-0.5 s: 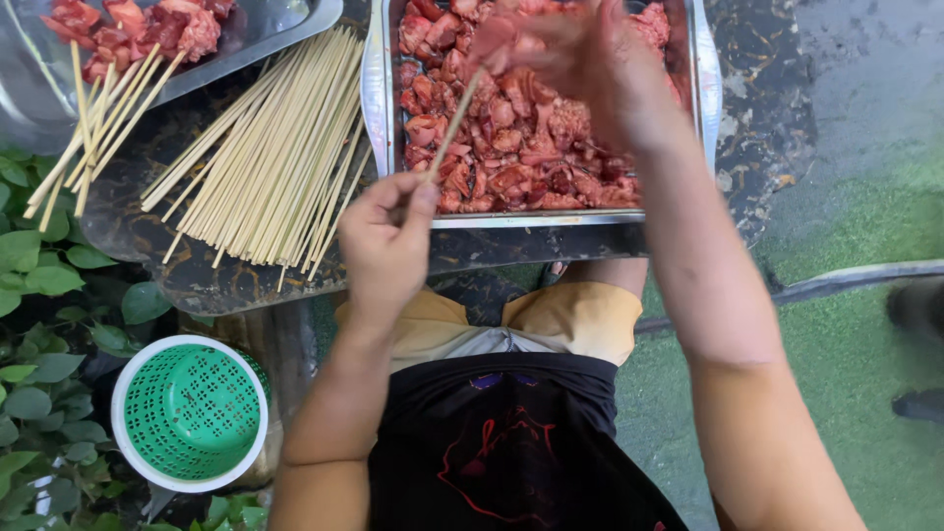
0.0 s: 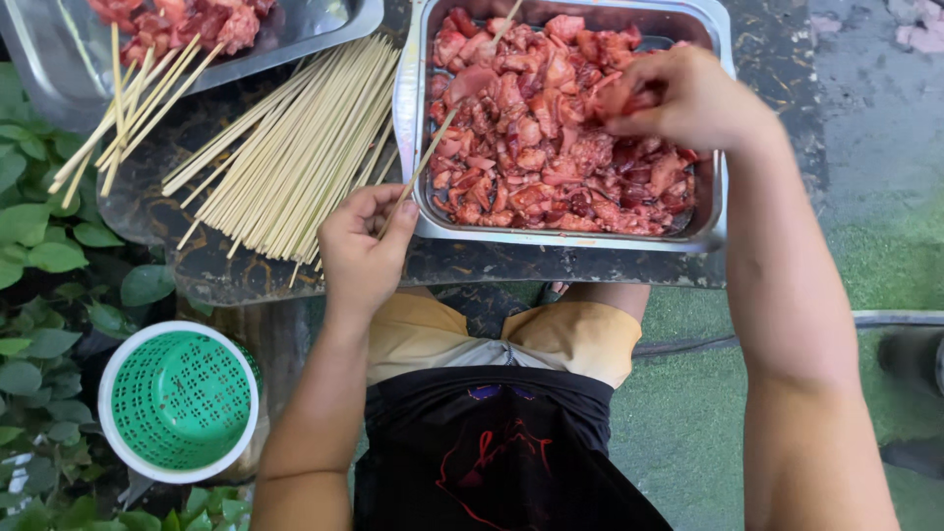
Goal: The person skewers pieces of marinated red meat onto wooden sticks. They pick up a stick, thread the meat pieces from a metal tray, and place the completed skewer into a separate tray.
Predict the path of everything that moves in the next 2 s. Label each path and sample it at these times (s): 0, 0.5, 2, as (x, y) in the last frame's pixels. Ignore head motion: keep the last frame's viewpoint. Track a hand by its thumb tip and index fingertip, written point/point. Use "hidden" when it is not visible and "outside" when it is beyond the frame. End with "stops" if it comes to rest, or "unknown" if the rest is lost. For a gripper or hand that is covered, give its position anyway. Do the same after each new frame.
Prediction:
wooden skewer stick: (450, 118) (453, 124) (486, 136)
small pink meat piece: (472, 83) (476, 98) (510, 125)
red marinated meat piece: (619, 100) (627, 36) (644, 52)
left hand: (410, 203)/(410, 188) (401, 206)/(400, 193) (392, 192)/(392, 188)
right hand: (608, 127)/(625, 117) (639, 67)/(613, 41) (632, 70)/(633, 43)

